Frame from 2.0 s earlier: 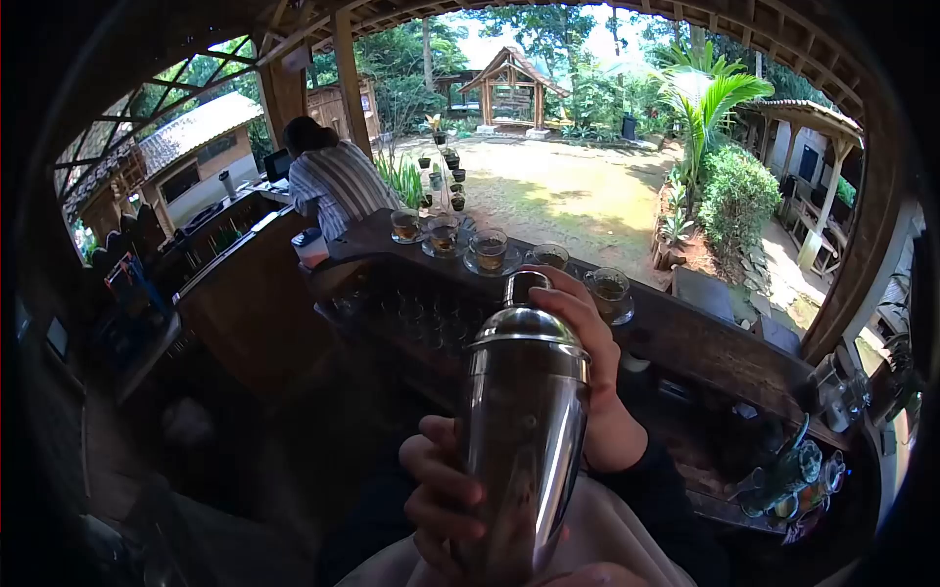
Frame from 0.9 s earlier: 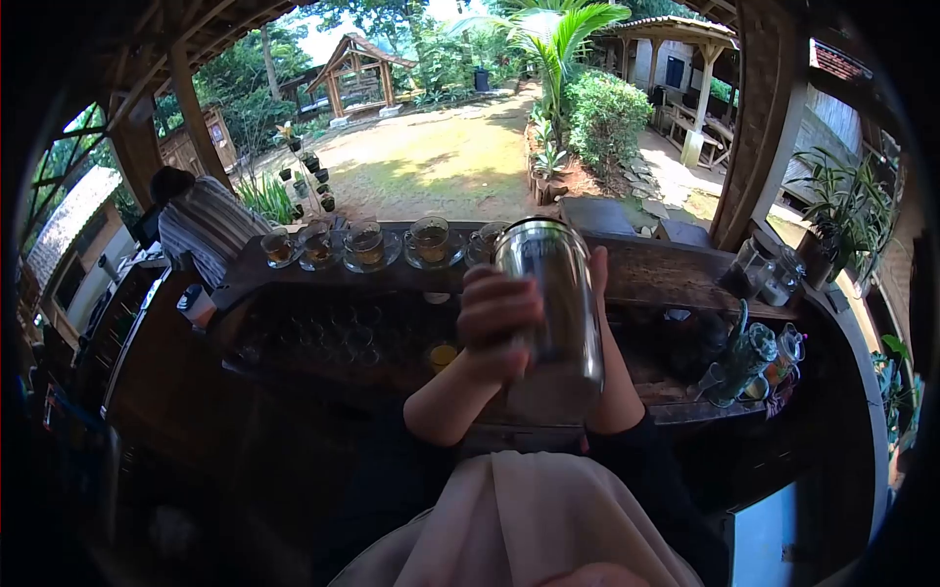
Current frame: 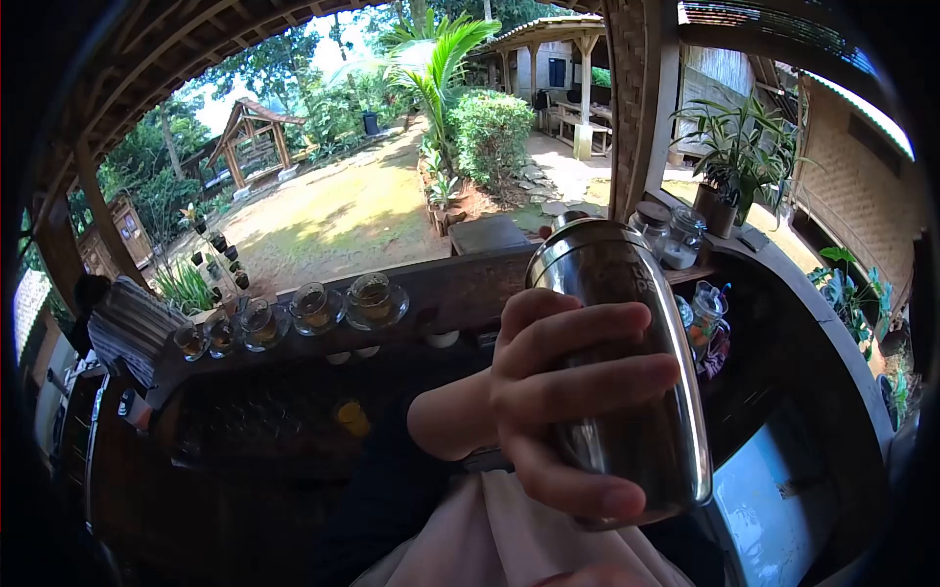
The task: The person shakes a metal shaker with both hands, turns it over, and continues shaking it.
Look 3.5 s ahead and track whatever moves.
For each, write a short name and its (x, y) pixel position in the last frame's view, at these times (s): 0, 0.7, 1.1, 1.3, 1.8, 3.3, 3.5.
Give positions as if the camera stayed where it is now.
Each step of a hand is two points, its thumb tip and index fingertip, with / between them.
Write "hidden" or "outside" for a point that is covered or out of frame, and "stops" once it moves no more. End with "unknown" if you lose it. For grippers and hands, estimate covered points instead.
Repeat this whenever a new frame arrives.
stainless steel cocktail shaker: (620, 367) (675, 262) (686, 271) (634, 246) (561, 316) (302, 357) (267, 476)
left hand: (666, 435)/(651, 451) (698, 300)/(693, 255) (715, 311)/(719, 266) (682, 293)/(648, 228) (611, 348)/(563, 295) (334, 377)/(253, 365) (340, 502)/(236, 563)
right hand: (629, 271)/(579, 202) (711, 207)/(680, 202) (674, 277)/(629, 258) (662, 270)/(610, 255) (602, 302)/(543, 281) (339, 310)/(309, 317) (314, 419)/(242, 344)

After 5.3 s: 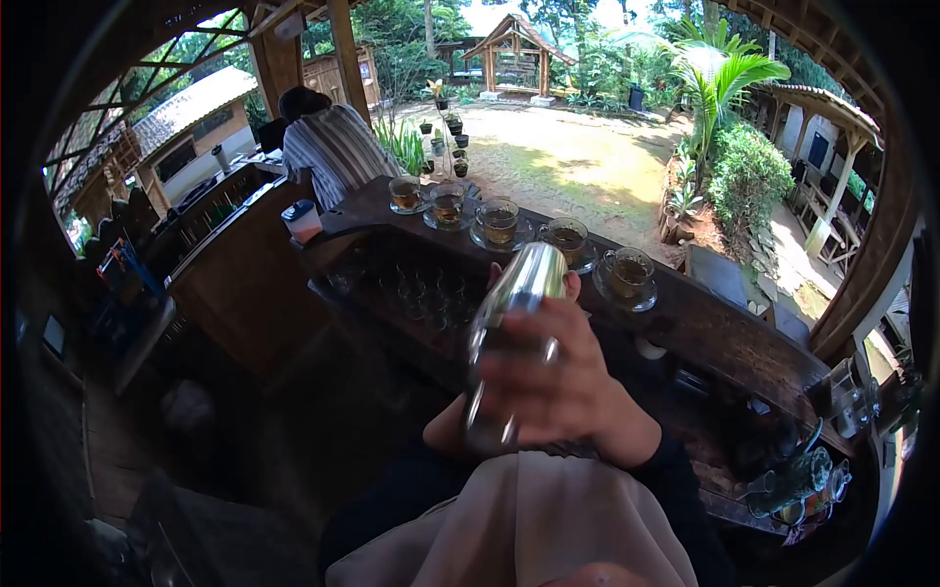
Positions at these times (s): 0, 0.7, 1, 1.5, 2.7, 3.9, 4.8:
stainless steel cocktail shaker: (517, 338) (474, 398) (449, 410) (459, 417) (784, 503) hidden hidden
left hand: (500, 286)/(521, 270) (400, 339)/(494, 282) (402, 310)/(484, 285) (404, 324)/(489, 301) (767, 394)/(820, 385) unknown
right hand: (506, 410)/(502, 385) (480, 505)/(471, 521) (454, 490)/(441, 504) (440, 475)/(433, 489) (756, 565)/(764, 580) unknown

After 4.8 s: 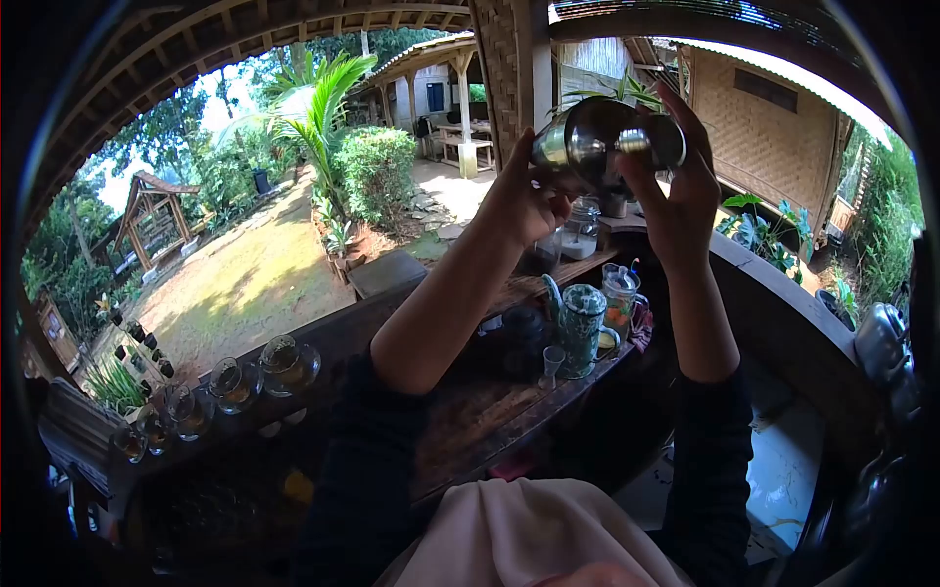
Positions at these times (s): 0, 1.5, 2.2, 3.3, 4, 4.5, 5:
stainless steel cocktail shaker: (599, 147) (622, 183) (587, 353) (216, 521) (205, 417) (222, 434) (273, 434)
left hand: (525, 128)/(572, 150) (540, 152)/(573, 160) (473, 196)/(562, 176) (164, 477)/(185, 394) (218, 409)/(239, 392) (216, 427)/(237, 405) (258, 412)/(254, 422)
right hand: (608, 176)/(635, 131) (650, 218)/(666, 168) (563, 458)/(614, 486) outside (183, 451)/(174, 406) (214, 460)/(195, 422) (286, 467)/(259, 422)

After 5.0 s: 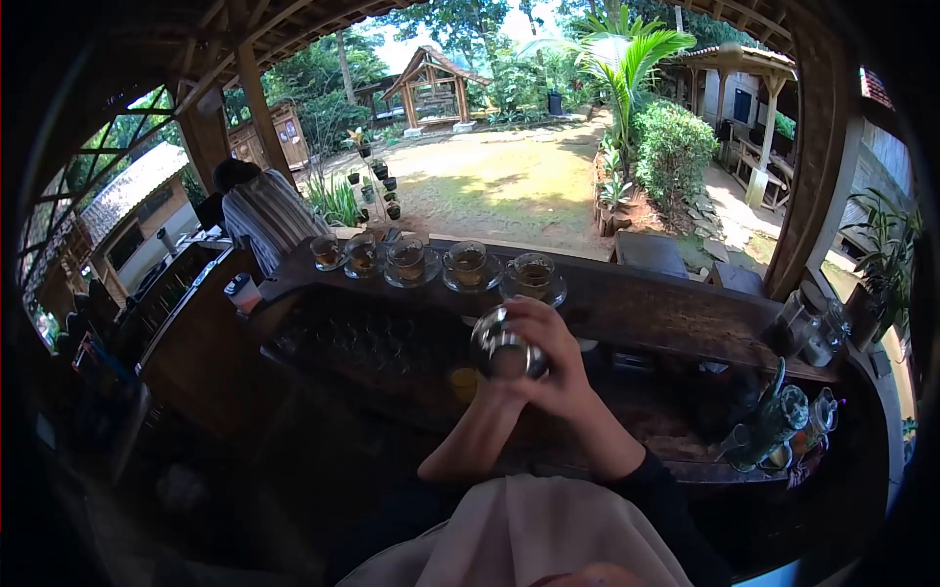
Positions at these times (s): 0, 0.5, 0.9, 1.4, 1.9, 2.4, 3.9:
stainless steel cocktail shaker: (507, 345) (543, 359) (511, 410) (438, 386) (427, 366) (590, 353) hidden
left hand: (498, 314)/(498, 325) (516, 338)/(558, 334) (429, 339)/(505, 299) (394, 324)/(471, 294) (386, 297)/(442, 269) (551, 265)/(608, 261) (890, 234)/(896, 258)
right hand: (498, 381)/(507, 330) (542, 395)/(545, 353) (532, 477)/(534, 504) (428, 452)/(428, 474) (426, 435)/(412, 448) (586, 442)/(583, 445) unknown

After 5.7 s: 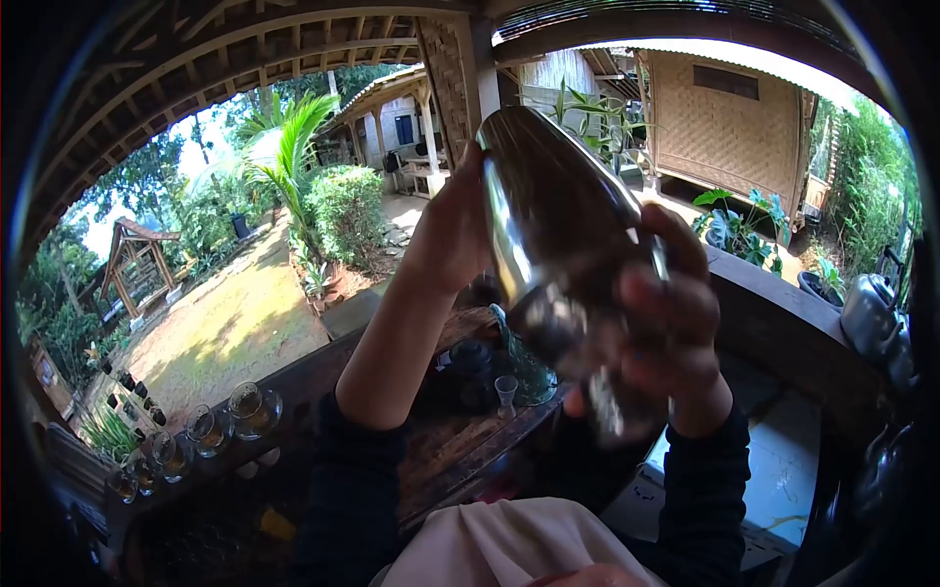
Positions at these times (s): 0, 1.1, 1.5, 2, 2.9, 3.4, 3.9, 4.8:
stainless steel cocktail shaker: (570, 257) (383, 406) (289, 484) (212, 515) (143, 486) (152, 509) (157, 517) (164, 510)
left hand: (489, 168)/(530, 143) (295, 310)/(346, 289) (214, 424)/(256, 368) (170, 501)/(186, 435) (137, 474)/(143, 456) (138, 477)/(158, 459) (149, 496)/(163, 478) (167, 517)/(170, 494)
right hand: (568, 319)/(624, 273) (417, 493)/(423, 520) (341, 542)/(339, 568) (271, 567)/(251, 586) (153, 520)/(129, 499) (150, 535)/(132, 517) (164, 551)/(151, 535) (159, 545)/(140, 514)

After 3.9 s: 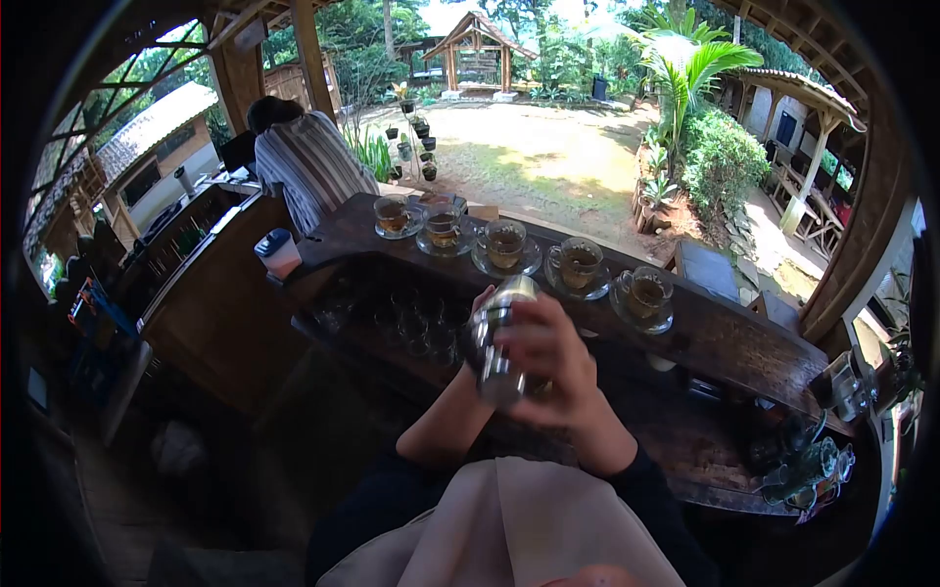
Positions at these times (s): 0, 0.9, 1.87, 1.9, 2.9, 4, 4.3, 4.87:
stainless steel cocktail shaker: (502, 338) (498, 323) (501, 343) (507, 326) (639, 366) (790, 415) (785, 545) (803, 503)
left hand: (483, 289)/(535, 294) (463, 311)/(501, 299) (469, 314)/(531, 300) (471, 323)/(513, 299) (584, 328)/(629, 331) (730, 390)/(759, 388) (776, 492)/(810, 456) (784, 436)/(812, 441)
right hand: (499, 403)/(505, 377) (473, 373)/(487, 324) (479, 402)/(497, 374) (482, 382)/(504, 343) (643, 415)/(664, 379) (792, 470)/(820, 444) outside (795, 554)/(814, 550)

